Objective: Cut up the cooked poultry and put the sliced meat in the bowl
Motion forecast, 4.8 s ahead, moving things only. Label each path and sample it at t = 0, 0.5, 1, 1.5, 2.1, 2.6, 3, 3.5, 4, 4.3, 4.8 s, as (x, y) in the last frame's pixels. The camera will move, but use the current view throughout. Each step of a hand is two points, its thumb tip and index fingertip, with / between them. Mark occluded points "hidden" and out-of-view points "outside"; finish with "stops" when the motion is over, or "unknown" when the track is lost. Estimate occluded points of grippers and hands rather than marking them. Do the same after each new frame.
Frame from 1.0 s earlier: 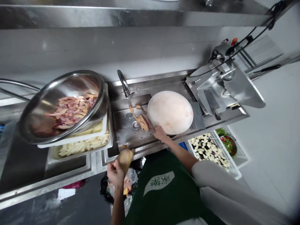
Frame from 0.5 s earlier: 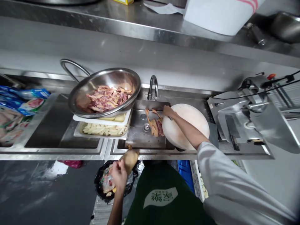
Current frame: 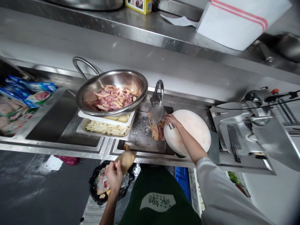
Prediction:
steel cleaver: (157, 114) (171, 102) (196, 124) (220, 143) (210, 141) (212, 140) (198, 135) (200, 133) (208, 140) (210, 143) (196, 139)
yellow-skinned poultry half (breast portion): (125, 161) (124, 162) (161, 144) (193, 131) (186, 130) (184, 131) (187, 132) (183, 134) (184, 132) (188, 131) (187, 134)
left hand: (119, 161)/(118, 168) (119, 163)/(118, 170) (157, 140)/(152, 147) (190, 126)/(186, 125) (186, 141)/(186, 134) (180, 131)/(171, 128) (185, 135)/(177, 134) (179, 136)/(173, 134) (182, 140)/(184, 132) (184, 138)/(188, 137) (188, 141)/(185, 135)
right hand: (162, 117)/(166, 119) (177, 106)/(178, 105) (204, 134)/(204, 136) (225, 156)/(223, 159) (220, 155)/(217, 156) (222, 153)/(219, 152) (211, 145)/(204, 143) (209, 144)/(207, 144) (218, 154)/(215, 154) (219, 157)/(216, 158) (211, 152)/(204, 148)

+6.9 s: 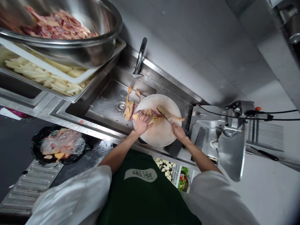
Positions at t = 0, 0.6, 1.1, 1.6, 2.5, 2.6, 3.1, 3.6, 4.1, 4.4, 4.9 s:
steel cleaver: (165, 116) (160, 108) (169, 116) (170, 117) (171, 117) (171, 117) (173, 117) (173, 117) (174, 117) (174, 117) (165, 113)
yellow-skinned poultry half (breast portion): (148, 117) (150, 120) (151, 123) (156, 126) (153, 122) (153, 123) (156, 126) (156, 118) (161, 122) (156, 121) (158, 127)
left hand: (152, 123)/(153, 117) (149, 121)/(148, 113) (148, 127)/(148, 118) (159, 125)/(156, 121) (151, 122)/(158, 120) (155, 120)/(159, 118) (159, 128)/(156, 122) (158, 120)/(152, 113) (163, 118)/(156, 113) (154, 118)/(147, 117) (161, 116)/(158, 107)
right hand: (174, 129)/(173, 123) (168, 119)/(166, 117) (173, 127)/(172, 125) (172, 128)/(171, 126) (172, 129)/(170, 125) (172, 130)/(171, 125) (173, 128)/(170, 126) (173, 127)/(171, 126) (173, 127)/(172, 126) (174, 127)/(172, 126) (165, 122)/(163, 122)

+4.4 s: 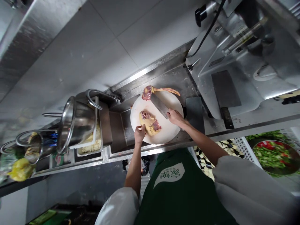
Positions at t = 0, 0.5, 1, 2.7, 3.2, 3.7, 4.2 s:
steel cleaver: (160, 106) (148, 111) (145, 111) (138, 111) (139, 112) (143, 118) (144, 119)
yellow-skinned poultry half (breast portion): (150, 122) (151, 127) (149, 127) (146, 127) (144, 126) (143, 126) (143, 128)
left hand: (142, 124)/(140, 126) (144, 118)/(140, 112) (144, 118)/(139, 112) (144, 123)/(143, 124) (149, 129)/(151, 126) (147, 129)/(148, 128) (145, 132)/(146, 131)
right hand: (166, 114)/(167, 113) (154, 118)/(155, 118) (152, 121)/(153, 121) (146, 122)/(147, 120) (146, 118)/(148, 118) (153, 128)/(154, 127) (151, 125)/(153, 124)

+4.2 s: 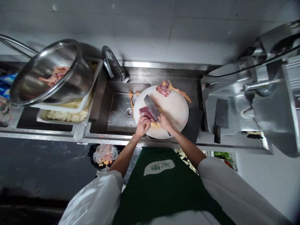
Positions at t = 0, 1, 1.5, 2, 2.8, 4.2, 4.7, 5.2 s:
steel cleaver: (152, 108) (153, 104) (154, 102) (161, 123) (163, 127) (197, 140) stops
yellow-skinned poultry half (breast portion): (149, 116) (146, 117) (148, 116) (149, 118) (148, 120) (176, 115) (176, 115) (173, 120)
bony red poultry piece: hidden hidden hidden hidden hidden (156, 113) (152, 101) (154, 102)
left hand: (150, 121)/(150, 121) (148, 118)/(147, 122) (146, 120)/(143, 123) (147, 117)/(143, 112) (143, 119)/(140, 118) (154, 117)/(161, 113) (170, 109)/(171, 101) (182, 121)/(178, 117)

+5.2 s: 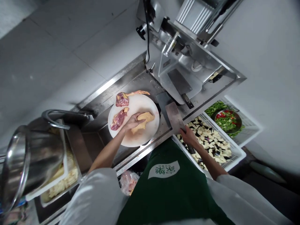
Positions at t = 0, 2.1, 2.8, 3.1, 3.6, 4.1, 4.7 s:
steel cleaver: (175, 119) (152, 124) (145, 117) (150, 123) (147, 121) (152, 130) (149, 131)
yellow-skinned poultry half (breast portion): (142, 121) (146, 132) (145, 132) (145, 132) (145, 131) (143, 132) (142, 134)
left hand: (147, 118)/(145, 116) (149, 125)/(144, 116) (147, 125)/(141, 116) unknown
right hand: (180, 130)/(181, 132) (155, 132)/(157, 132) (150, 129)/(152, 130) (152, 131)/(154, 132) (151, 130)/(154, 130) (156, 135)/(159, 136) (152, 138)/(154, 138)

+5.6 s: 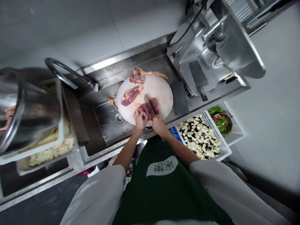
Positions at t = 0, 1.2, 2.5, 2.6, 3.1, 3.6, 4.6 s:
steel cleaver: (150, 107) (152, 114) (164, 105) (164, 105) (155, 111) (151, 100) (134, 114)
yellow-skinned poultry half (breast portion): (145, 111) (144, 115) (148, 112) (148, 113) (145, 116) (145, 116) (142, 117)
left hand: (147, 115)/(146, 117) (126, 133)/(126, 133) (146, 115)/(142, 116) (145, 116)/(142, 117) (140, 123)/(137, 126) (138, 124)/(136, 128) (138, 126)/(138, 127)
right hand: (153, 121)/(154, 119) (157, 129)/(158, 127) (172, 113)/(172, 113) (172, 113)/(173, 113) (167, 120)/(166, 117) (161, 116)/(162, 114) (148, 123)/(147, 119)

